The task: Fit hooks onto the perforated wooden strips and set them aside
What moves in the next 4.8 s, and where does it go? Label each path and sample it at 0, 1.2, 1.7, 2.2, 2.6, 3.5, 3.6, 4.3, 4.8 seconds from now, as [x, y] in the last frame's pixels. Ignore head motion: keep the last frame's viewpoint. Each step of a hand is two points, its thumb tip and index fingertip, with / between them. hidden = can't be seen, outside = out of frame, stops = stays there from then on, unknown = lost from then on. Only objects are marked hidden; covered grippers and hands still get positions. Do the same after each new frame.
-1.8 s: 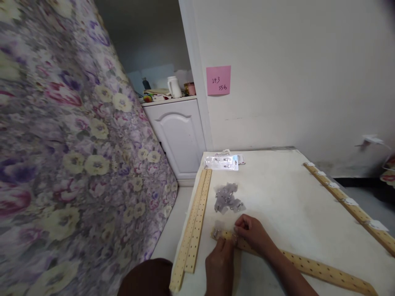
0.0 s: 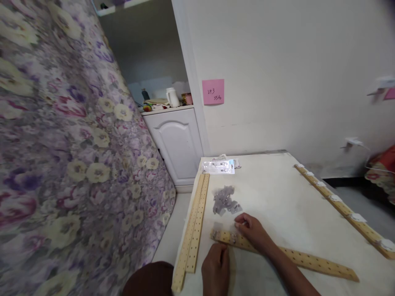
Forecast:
clear adhesive hook: hidden hidden [233, 204] [245, 210] [244, 229] [247, 238] [246, 236] [241, 235] [241, 234]
right hand: [238, 225]/[237, 223] [246, 221]/[244, 219] [239, 204]/[235, 204] [252, 213]/[252, 216] [256, 233]/[254, 238] [253, 228]/[249, 230] [251, 225]/[246, 228] [244, 224]/[239, 227] [243, 223]/[239, 227]

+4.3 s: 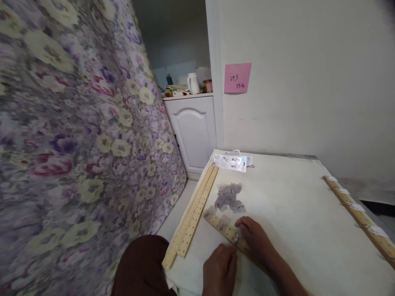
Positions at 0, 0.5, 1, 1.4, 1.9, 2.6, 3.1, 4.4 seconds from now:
left hand: [232, 256]/[238, 255] [231, 261]/[235, 244] [229, 264]/[236, 244] [229, 263]/[235, 244] [229, 263]/[235, 243] [230, 262]/[235, 244] [229, 260]/[236, 244] [232, 245]/[237, 251]

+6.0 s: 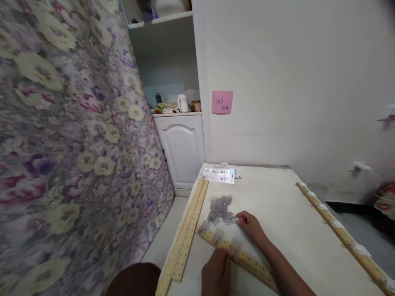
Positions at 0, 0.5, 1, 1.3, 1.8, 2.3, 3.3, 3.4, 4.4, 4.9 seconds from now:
clear adhesive hook: [233, 219] [236, 224] [252, 247] [256, 265] [260, 272] [265, 280] [258, 273] [257, 269] [255, 262] [255, 263]
left hand: [227, 257]/[231, 261] [226, 257]/[230, 261] [243, 257]/[245, 265] [254, 262]/[253, 276] [254, 260]/[257, 274] [261, 265]/[257, 277] [254, 267]/[251, 274] [250, 269]/[247, 274] outside/[256, 273] outside/[255, 272]
right hand: [240, 222]/[237, 219] [242, 224]/[241, 224] [264, 249]/[259, 250] [266, 265]/[261, 269] [269, 268]/[261, 274] [273, 278]/[259, 275] [267, 266]/[261, 262] [265, 262]/[259, 259] [261, 252]/[256, 253] [261, 252]/[256, 253]

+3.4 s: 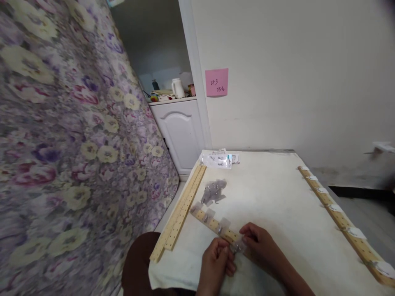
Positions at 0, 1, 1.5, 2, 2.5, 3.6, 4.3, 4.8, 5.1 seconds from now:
left hand: [230, 245]/[228, 249] [228, 267]/[237, 248] [227, 269]/[237, 248] [227, 269]/[238, 247] [228, 271]/[237, 248] [228, 268]/[238, 249] stops
right hand: [247, 240]/[242, 237] [245, 231]/[241, 231] [246, 231]/[241, 231] [246, 230]/[241, 231] [246, 231]/[240, 231] [246, 230]/[241, 231] [242, 237]/[241, 232] [241, 239]/[241, 232] [242, 239]/[239, 229]

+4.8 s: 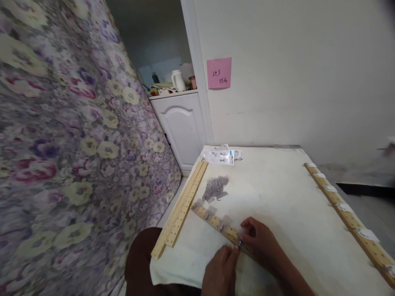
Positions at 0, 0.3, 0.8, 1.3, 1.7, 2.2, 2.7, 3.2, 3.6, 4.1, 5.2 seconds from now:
clear adhesive hook: hidden hidden hidden hidden [209, 188] [212, 190] [251, 224] [263, 256] [266, 249] [265, 253] [265, 255]
left hand: [230, 266]/[240, 249] [231, 265]/[240, 249] [229, 267]/[240, 252] [210, 215]/[214, 214] [207, 195]/[211, 194] [209, 192]/[210, 196] [239, 220]/[235, 222] [263, 242]/[263, 243] [244, 246]/[247, 248] [249, 275]/[256, 274] [249, 283]/[263, 264]
right hand: [243, 237]/[243, 230] [244, 237]/[241, 226] [258, 231]/[255, 232] [258, 235]/[257, 235] [257, 234]/[256, 234] [258, 234]/[256, 233] [264, 223]/[258, 223] [261, 246]/[263, 248] [268, 241]/[270, 243] [268, 244]/[270, 248] [271, 246]/[272, 248]

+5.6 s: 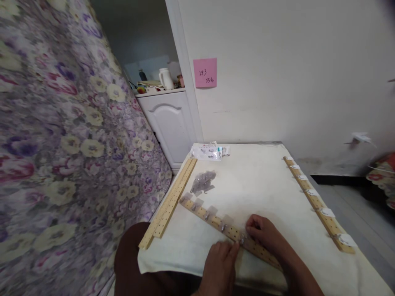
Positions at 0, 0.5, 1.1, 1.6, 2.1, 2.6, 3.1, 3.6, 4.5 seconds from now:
left hand: [229, 264]/[241, 244] [229, 264]/[240, 243] [231, 258]/[240, 243] [236, 243]/[238, 251] [237, 243]/[238, 251] [236, 244]/[238, 251] [235, 246]/[241, 247] [206, 198]/[209, 198] [215, 198]/[219, 194]
right hand: [249, 230]/[250, 231] [249, 229]/[250, 231] [249, 231]/[244, 227] [249, 230]/[244, 227] [245, 235]/[244, 228] [246, 237]/[244, 228] [245, 235]/[245, 228] [247, 223]/[247, 222] [249, 216]/[248, 216]

